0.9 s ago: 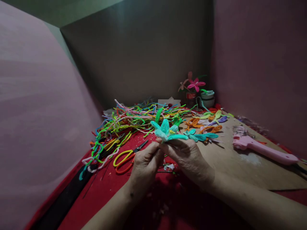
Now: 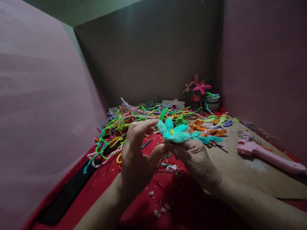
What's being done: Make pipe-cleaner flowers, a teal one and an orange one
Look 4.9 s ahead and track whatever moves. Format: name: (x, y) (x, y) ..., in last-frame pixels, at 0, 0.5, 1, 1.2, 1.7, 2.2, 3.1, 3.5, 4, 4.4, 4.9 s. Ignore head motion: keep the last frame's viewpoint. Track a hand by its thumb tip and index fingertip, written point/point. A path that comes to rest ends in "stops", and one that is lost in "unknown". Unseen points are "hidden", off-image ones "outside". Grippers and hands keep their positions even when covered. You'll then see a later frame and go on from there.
teal pipe-cleaner flower: (172, 134) (174, 133) (173, 131) (174, 133) (173, 137) (166, 151) (165, 156) (165, 155) (167, 154) (167, 153) (171, 138)
left hand: (167, 142)/(161, 126) (171, 152)/(173, 150) (178, 153)/(192, 149) (167, 143)/(181, 133) (171, 150)/(165, 134) (157, 131)/(168, 129) (155, 144)/(168, 134) (171, 179)/(171, 132) (175, 194)/(182, 134) (175, 192)/(185, 139) (155, 155)/(157, 112)
right hand: (169, 144)/(169, 153) (172, 143)/(173, 155) (172, 146)/(173, 157) (174, 144)/(175, 157) (173, 147)/(170, 151) (168, 161)/(171, 172) (167, 168)/(167, 179) (166, 165)/(169, 179) (167, 164)/(173, 176) (168, 163)/(173, 178) (171, 148)/(172, 160)

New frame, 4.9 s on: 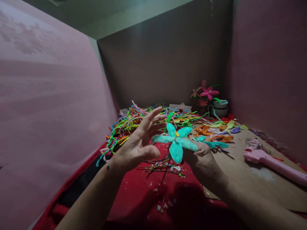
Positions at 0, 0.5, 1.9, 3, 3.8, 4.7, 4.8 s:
teal pipe-cleaner flower: (176, 138) (181, 134) (178, 136) (177, 134) (177, 131) (172, 127) (173, 128)
left hand: (163, 149)/(165, 114) (180, 148)/(177, 144) (171, 148)/(170, 156) (170, 149)/(172, 154) (175, 149)/(173, 155) (170, 134)/(169, 143) (172, 139)/(171, 145)
right hand: (176, 146)/(176, 158) (178, 137)/(179, 146) (172, 145)/(169, 144) (173, 143)/(173, 148) (176, 142)/(174, 142) (170, 133)/(168, 133) (171, 135)/(170, 135)

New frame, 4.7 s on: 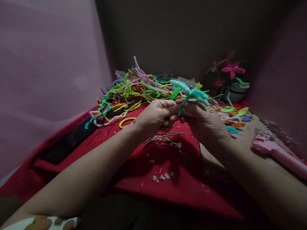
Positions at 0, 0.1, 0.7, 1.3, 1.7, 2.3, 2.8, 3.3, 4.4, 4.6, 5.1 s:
teal pipe-cleaner flower: (190, 94) (190, 97) (187, 98) (193, 98) (193, 96) (192, 101) (191, 101) (192, 105) (189, 106) (188, 106) (186, 102)
left hand: (185, 104)/(181, 115) (184, 111)/(181, 119) (183, 111)/(175, 123) (181, 115)/(182, 117) (180, 112)/(178, 120) (183, 112)/(179, 122) (183, 113)/(183, 123) (178, 120)/(181, 127) (179, 126)/(183, 123) (178, 122)/(185, 123) (184, 115)/(180, 126)
right hand: (185, 102)/(182, 102) (185, 105)/(183, 106) (182, 108)/(179, 111) (184, 110)/(180, 111) (184, 109)/(180, 117) (184, 112)/(179, 110) (185, 113)/(182, 112) (180, 116)/(179, 120) (182, 117)/(181, 121) (182, 116)/(179, 120) (182, 114)/(180, 118)

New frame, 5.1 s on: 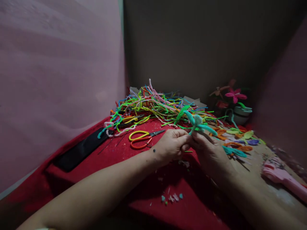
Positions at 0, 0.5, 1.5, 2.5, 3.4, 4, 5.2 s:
teal pipe-cleaner flower: (197, 123) (197, 126) (201, 125) stops
left hand: (196, 135)/(192, 145) (193, 143)/(195, 141) (196, 136)/(195, 144) (193, 134)/(193, 141) (197, 138)/(195, 145) stops
right hand: (193, 134)/(191, 137) (193, 135)/(191, 135) (195, 134)/(194, 133) (195, 134)/(191, 130) (194, 134)/(190, 137) (197, 134)/(197, 137) (196, 134)/(196, 137)

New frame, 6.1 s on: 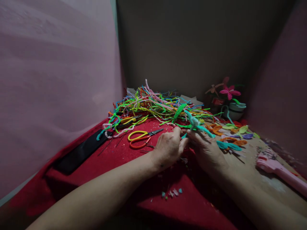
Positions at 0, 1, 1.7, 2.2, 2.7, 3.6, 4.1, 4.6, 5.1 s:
teal pipe-cleaner flower: (194, 125) (195, 120) (196, 123) (198, 122) (197, 123) (198, 124) (196, 118) (198, 122) (197, 119)
left hand: (188, 140)/(186, 140) (191, 131)/(187, 137) (186, 134)/(188, 138) (190, 132)/(190, 138) (187, 135)/(186, 142) (192, 137)/(187, 144) (193, 131)/(190, 139) (190, 136)/(188, 142) (189, 129)/(187, 137)

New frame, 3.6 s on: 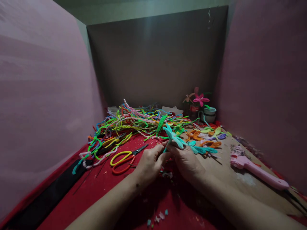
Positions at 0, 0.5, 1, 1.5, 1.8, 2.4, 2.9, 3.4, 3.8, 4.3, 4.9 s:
left hand: (170, 153)/(167, 160) (169, 148)/(169, 156) (169, 152)/(168, 159) (166, 146)/(165, 154) (167, 148)/(167, 155) (164, 151)/(164, 158) (167, 146)/(167, 155) (167, 148)/(168, 153) (164, 153)/(165, 159) (168, 150)/(168, 156) (168, 149)/(167, 157)
right hand: (167, 146)/(166, 146) (167, 147)/(166, 146) (168, 148)/(169, 146) (167, 148)/(165, 149) (167, 149)/(166, 148) (166, 149)/(165, 151) (166, 148)/(165, 154) (167, 149)/(168, 151) (167, 148)/(166, 149) (167, 147)/(167, 150) (168, 147)/(168, 151)

